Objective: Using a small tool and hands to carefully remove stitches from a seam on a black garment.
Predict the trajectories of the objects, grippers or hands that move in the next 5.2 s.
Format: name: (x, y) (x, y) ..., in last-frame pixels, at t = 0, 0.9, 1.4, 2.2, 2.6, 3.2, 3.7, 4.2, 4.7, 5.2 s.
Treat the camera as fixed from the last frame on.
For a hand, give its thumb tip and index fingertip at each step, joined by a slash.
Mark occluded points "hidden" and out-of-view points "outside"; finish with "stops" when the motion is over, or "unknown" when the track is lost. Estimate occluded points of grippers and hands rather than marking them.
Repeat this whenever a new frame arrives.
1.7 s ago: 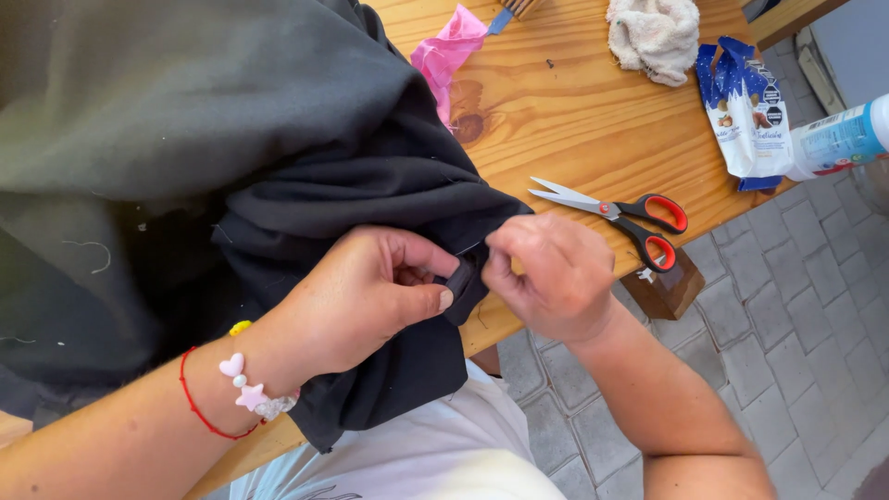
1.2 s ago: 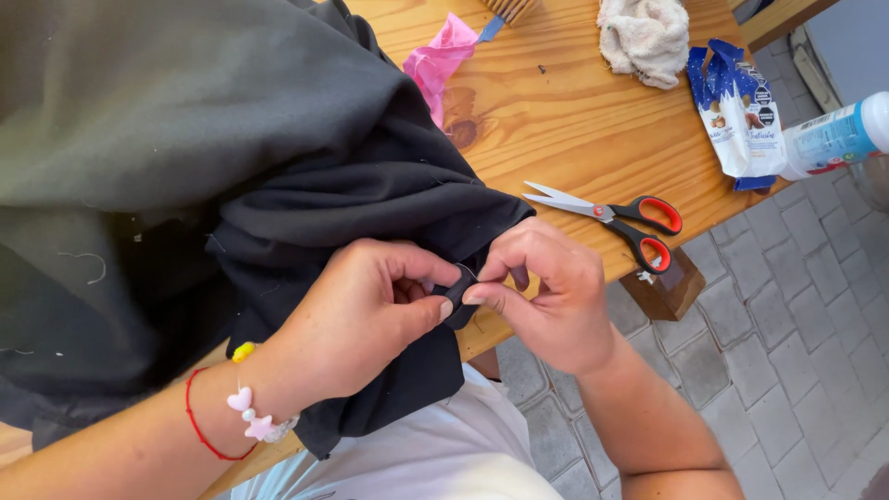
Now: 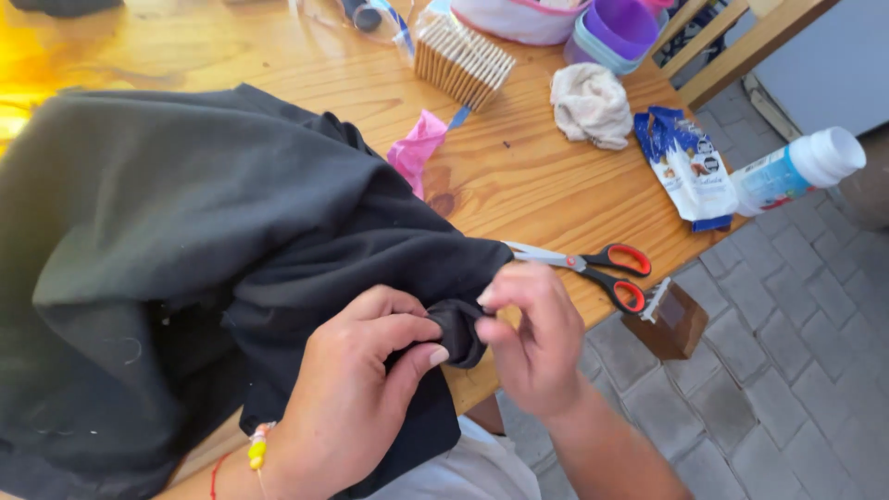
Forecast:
left hand: (441, 343)/(444, 339) (413, 312)/(432, 303) (421, 311)/(433, 302) (424, 306)/(432, 317) (428, 311)/(439, 316) (426, 310)/(435, 318) (431, 312)/(441, 317) (439, 318)/(459, 326) (418, 305)/(441, 304) (430, 312)/(435, 313)
right hand: (490, 319)/(488, 304) (445, 269)/(447, 283) (439, 319)/(446, 309) (452, 308)/(438, 316) (458, 301)/(438, 303) (457, 342)/(455, 337) (443, 310)/(444, 309) (469, 317)/(464, 326) (486, 343)/(471, 322) (435, 330)/(448, 317)

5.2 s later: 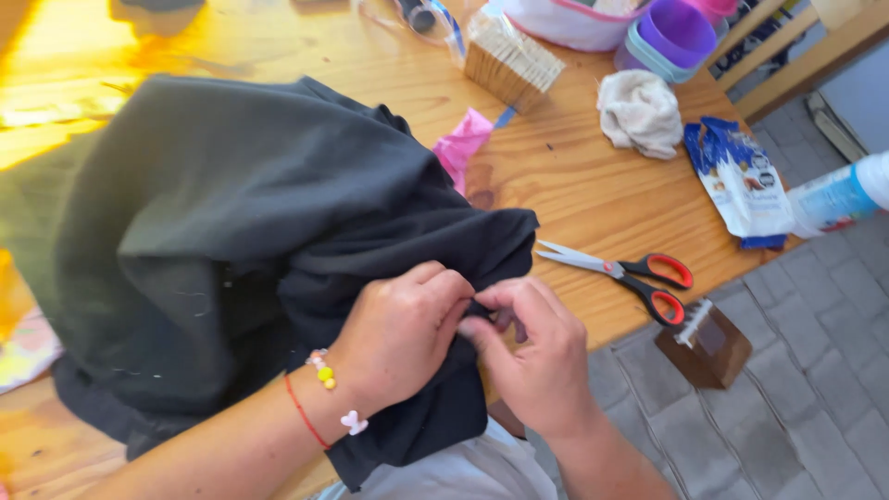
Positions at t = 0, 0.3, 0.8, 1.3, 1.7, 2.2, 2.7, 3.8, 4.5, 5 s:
black garment: (271, 257) (258, 254) (263, 257) (264, 258) (263, 258) (264, 247) (293, 246) (257, 250) (261, 261) (271, 257)
left hand: (462, 302)/(467, 303) (458, 296)/(459, 301) (461, 313)/(461, 323) (477, 325)/(484, 337) (442, 358)/(458, 355) (378, 305)/(417, 262) (335, 182)/(326, 175) (459, 345)/(464, 352) (449, 311)/(446, 287) (441, 332)/(453, 297)
right hand: (466, 319)/(480, 307) (487, 325)/(469, 329) (493, 308)/(492, 321) (494, 324)/(479, 281) (532, 304)/(534, 309) (584, 277)/(588, 279) (517, 352)/(498, 354) (494, 340)/(501, 332) (421, 374)/(448, 316) (470, 303)/(460, 295)

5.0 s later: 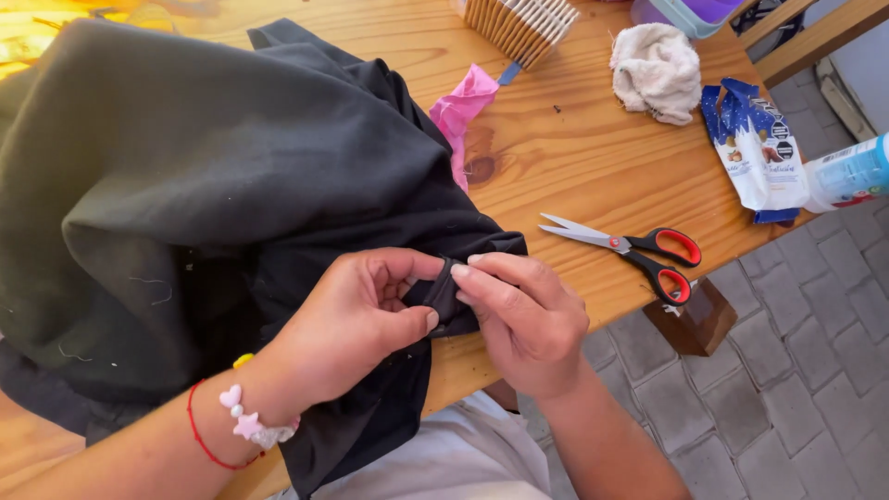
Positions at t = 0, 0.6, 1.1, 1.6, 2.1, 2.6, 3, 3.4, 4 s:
thin metal needle: hidden hidden hidden hidden (477, 273) (455, 271) (457, 280) stops
left hand: (438, 312)/(451, 273) (432, 315)/(456, 275) (434, 315)/(455, 273) (443, 303)/(452, 277) (452, 313)/(448, 306) (450, 313)/(451, 302) stops
right hand: (471, 282)/(460, 274) (474, 287)/(459, 288) (475, 288)/(456, 290) (479, 273)/(479, 273) (503, 267)/(485, 274) (475, 272)/(464, 280) (467, 304)/(462, 300) (464, 302)/(469, 303) (461, 304)/(462, 300)

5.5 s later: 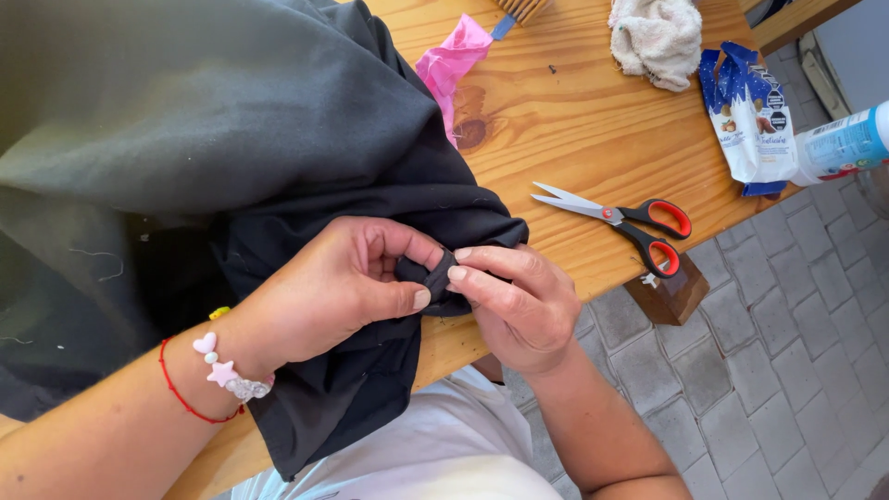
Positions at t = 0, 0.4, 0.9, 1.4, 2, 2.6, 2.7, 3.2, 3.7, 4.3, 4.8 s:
thin metal needle: (450, 253) (445, 259) (438, 268) (430, 277) (447, 276) (462, 274) (462, 274) hidden hidden hidden hidden
left hand: (432, 294)/(449, 271) (426, 296)/(451, 273) (426, 296)/(452, 273) (428, 292)/(449, 268) (429, 301)/(455, 270) (425, 309)/(460, 284) (430, 307)/(457, 288) (427, 313)/(437, 319) (443, 281)/(442, 266) (453, 289)/(461, 293) (451, 286)/(457, 280)
right hand: (459, 274)/(453, 277) (472, 275)/(447, 285) (472, 275)/(447, 285) (462, 277)/(438, 267) (548, 213)/(545, 224) (455, 275)/(481, 274) (460, 279)/(483, 276) (483, 226)/(500, 232) (485, 290)/(483, 287) (514, 241)/(506, 262) (465, 240)/(465, 258)

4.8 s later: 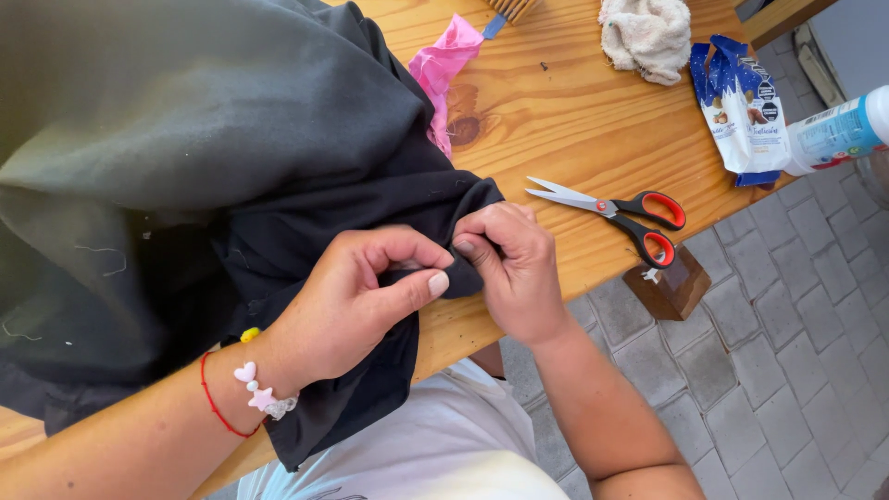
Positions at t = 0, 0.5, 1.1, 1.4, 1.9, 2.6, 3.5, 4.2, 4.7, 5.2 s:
left hand: (446, 277)/(452, 272) (449, 279)/(460, 277) (449, 283)/(454, 281) (449, 282)/(455, 282) (449, 283)/(456, 283) (451, 287)/(451, 289) (431, 269)/(456, 265) (413, 271)/(453, 253) (415, 264)/(448, 230) (420, 251)/(458, 238)
right hand: (459, 232)/(459, 251) (471, 289)/(482, 275) (473, 279)/(471, 282) (472, 279)/(465, 279) (474, 275)/(469, 271) (480, 266)/(477, 283) (479, 264)/(468, 268) (482, 271)/(490, 289) (477, 261)/(484, 244) (454, 264)/(478, 287)

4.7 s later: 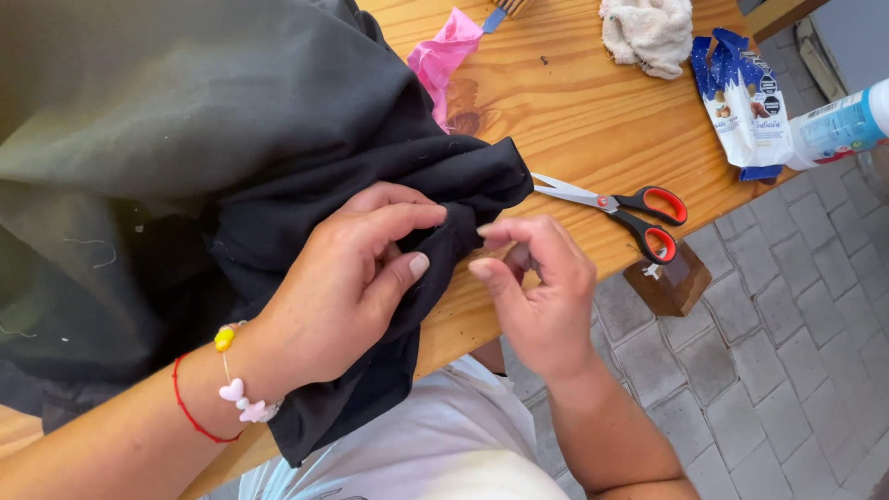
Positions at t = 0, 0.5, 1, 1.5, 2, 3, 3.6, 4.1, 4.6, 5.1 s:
left hand: (415, 259)/(447, 224) (419, 245)/(457, 232) (433, 271)/(409, 296) (416, 222)/(410, 257) (434, 284)/(432, 291) (424, 252)/(423, 262) (435, 313)/(400, 310) (396, 263)/(416, 239) (414, 229)/(400, 252) (412, 221)/(396, 250)
right hand: (476, 256)/(484, 238) (453, 259)/(478, 282) (470, 269)/(482, 287) (486, 269)/(496, 275) (503, 252)/(507, 256) (459, 289)/(452, 314) (520, 225)/(514, 251) (478, 235)/(482, 241) (490, 205)/(498, 198) (414, 378)/(448, 314)

